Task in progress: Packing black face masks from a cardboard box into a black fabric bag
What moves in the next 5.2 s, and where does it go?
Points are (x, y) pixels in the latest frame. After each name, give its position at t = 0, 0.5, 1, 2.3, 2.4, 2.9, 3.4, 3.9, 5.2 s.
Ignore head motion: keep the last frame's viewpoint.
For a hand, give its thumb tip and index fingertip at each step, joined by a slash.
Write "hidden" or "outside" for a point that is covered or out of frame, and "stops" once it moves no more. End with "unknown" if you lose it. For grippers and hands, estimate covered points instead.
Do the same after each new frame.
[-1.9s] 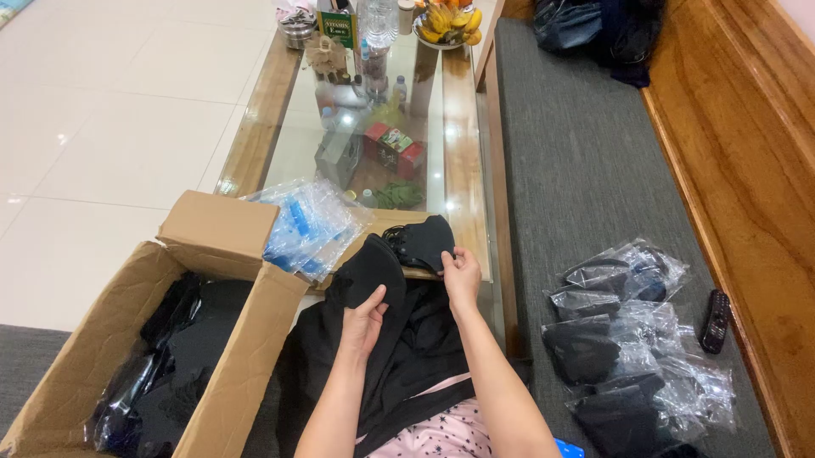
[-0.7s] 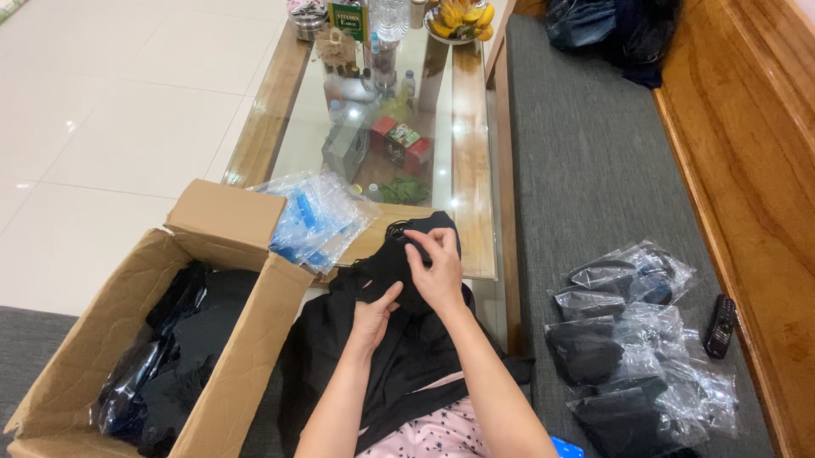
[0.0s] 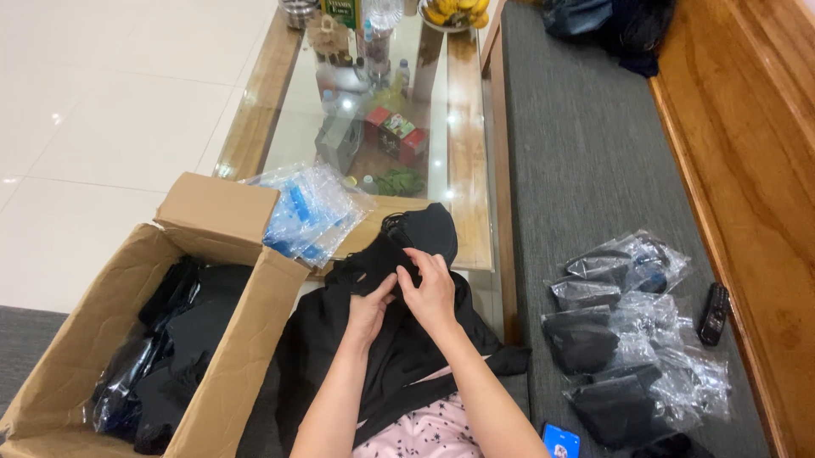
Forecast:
black face mask: hidden (393, 244) (426, 228) (427, 232) (427, 231) (429, 231) (429, 231) (429, 231) hidden
black face mask: hidden hidden hidden hidden hidden hidden hidden (389, 252) (427, 231)
left hand: (399, 273)/(386, 264) (392, 276)/(378, 260) (384, 275)/(369, 259) (397, 277)/(380, 257) (398, 277)/(380, 258) (407, 279)/(388, 264) (395, 277)/(381, 263) (396, 281)/(377, 258) (393, 276)/(375, 258)
right hand: (400, 270)/(405, 253) (407, 262)/(406, 255) (446, 242)/(448, 240) (440, 247)/(449, 232) (442, 244)/(449, 229) (400, 248)/(396, 233) (400, 274)/(402, 261) (404, 266)/(403, 260) (444, 245)/(460, 231)

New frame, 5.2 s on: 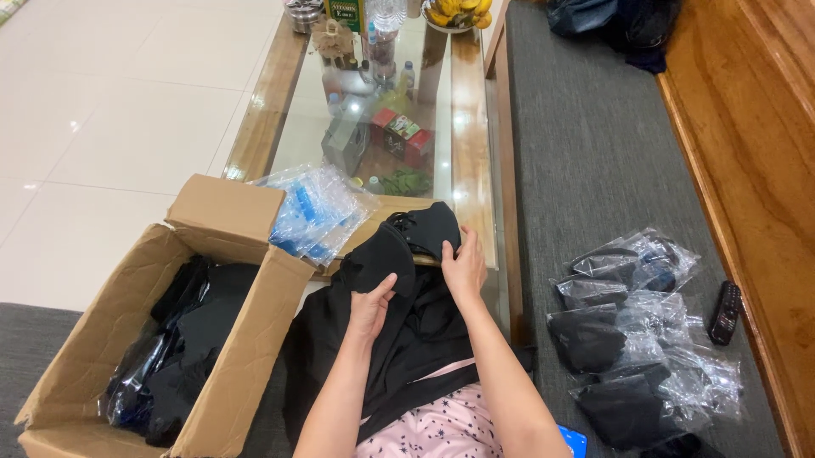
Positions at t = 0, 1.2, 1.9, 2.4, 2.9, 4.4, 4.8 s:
bunch of black face masks: (381, 262) (386, 267) (378, 270) (381, 268) (365, 271) (379, 263) (380, 263)
black face mask: hidden hidden hidden hidden (392, 255) (426, 230) (424, 230)
left hand: (397, 274)/(380, 256) (402, 275)/(385, 257) (411, 276)/(395, 266) (410, 274)/(395, 267) (402, 275)/(387, 264) (392, 273)/(380, 257) (392, 272)/(381, 256)
right hand: (448, 243)/(463, 230) (436, 242)/(442, 227) (395, 251)/(394, 239) (405, 269)/(410, 253) (406, 284)/(407, 276) (443, 250)/(453, 232) (404, 266)/(421, 241)

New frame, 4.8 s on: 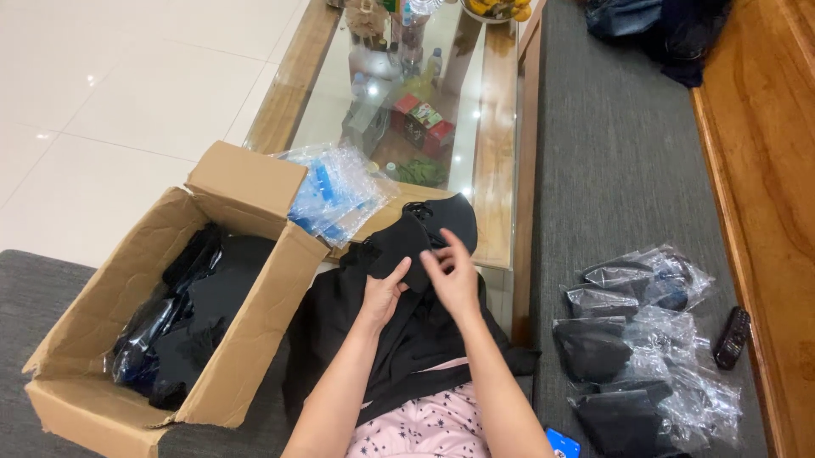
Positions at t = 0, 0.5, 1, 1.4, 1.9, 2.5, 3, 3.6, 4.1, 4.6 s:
black face mask: hidden hidden hidden (413, 236) (446, 220) (449, 221) (449, 222) (457, 219) stops
right hand: (423, 255)/(442, 232) (429, 255)/(439, 229) (423, 261)/(428, 248) (425, 262)/(422, 256) (462, 236)/(467, 230) (462, 242)/(474, 226) (463, 242)/(474, 226) (411, 238)/(412, 216) (418, 261)/(422, 246) (426, 261)/(426, 255)

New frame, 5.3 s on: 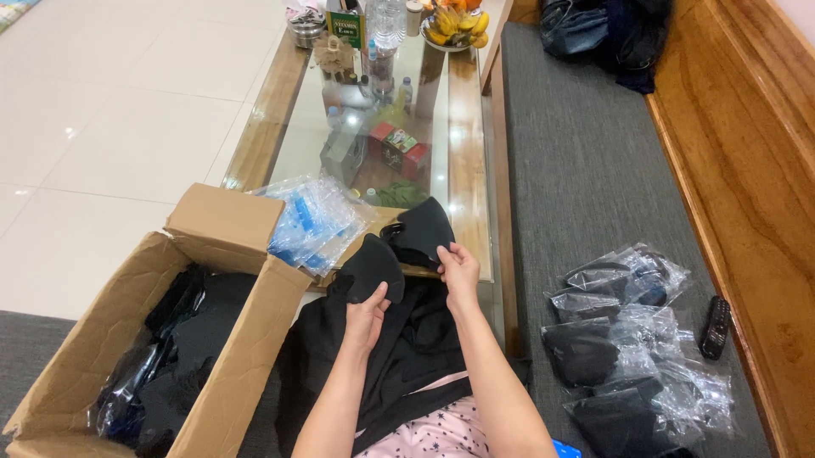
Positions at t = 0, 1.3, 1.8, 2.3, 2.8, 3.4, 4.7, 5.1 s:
left hand: (385, 282)/(375, 269) (393, 279)/(384, 266) (401, 285)/(393, 272) (404, 289)/(395, 280) (394, 288)/(389, 281) (388, 284)/(380, 275) (386, 285)/(374, 270) (388, 286)/(375, 271)
right hand: (439, 250)/(442, 246) (434, 258)/(442, 244) (407, 256)/(412, 233) (395, 261)/(392, 255) (397, 296)/(405, 279) (400, 300)/(403, 295) (429, 257)/(434, 253) (439, 261)/(449, 254)

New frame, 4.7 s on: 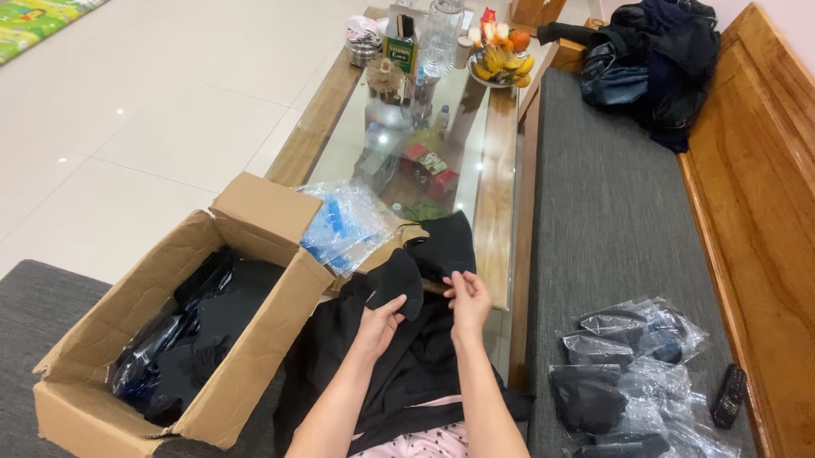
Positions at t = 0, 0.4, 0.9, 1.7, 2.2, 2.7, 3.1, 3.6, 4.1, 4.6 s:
black face mask: hidden hidden hidden hidden hidden (414, 270) (444, 249) (448, 257) stops
left hand: (407, 295)/(398, 279) (410, 297)/(399, 280) (411, 295)/(401, 281) (417, 298)/(407, 290) (416, 296)/(407, 289) (420, 302)/(409, 285) (412, 301)/(385, 292) (412, 299)/(380, 294) (411, 300)/(394, 286) (413, 300)/(385, 293)
right hand: (454, 275)/(458, 272) (461, 280)/(472, 275) (462, 281)/(481, 271) (425, 292)/(429, 275) (421, 298)/(427, 276) (423, 294)/(421, 289) (452, 272)/(455, 269) (465, 274)/(479, 267) (459, 275)/(475, 266) (459, 274)/(482, 265)

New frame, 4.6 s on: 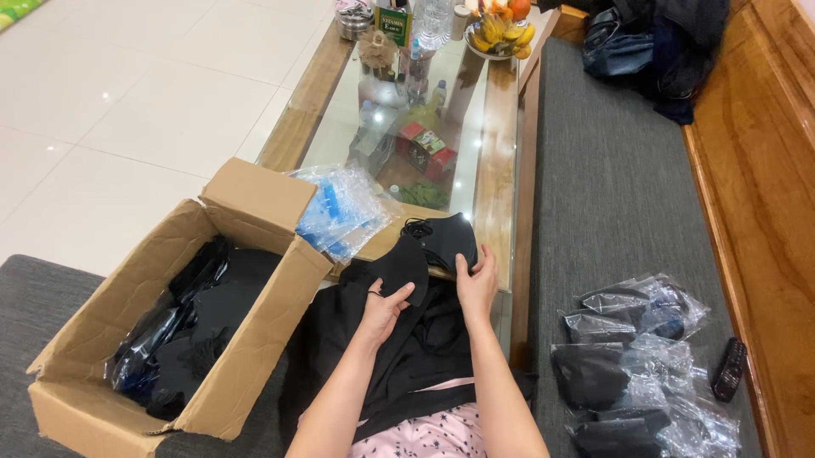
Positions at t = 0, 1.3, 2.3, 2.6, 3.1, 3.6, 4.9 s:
bunch of black face masks: (400, 267) (393, 266) (393, 263) (394, 263) (396, 262) (399, 263) (447, 240)
black face mask: hidden (413, 255) (445, 239) (446, 240) (445, 240) (446, 238) hidden
left hand: (413, 285)/(385, 277) (421, 288)/(411, 270) (409, 281)/(400, 266) (411, 281)/(403, 264) (411, 281)/(402, 268) (414, 281)/(406, 269) (418, 284)/(408, 260)
right hand: (460, 257)/(483, 247) (423, 286)/(424, 278) (459, 256)/(470, 252) (462, 258)/(478, 248) (459, 260)/(468, 245) (460, 257)/(471, 242) (458, 250)/(491, 237)

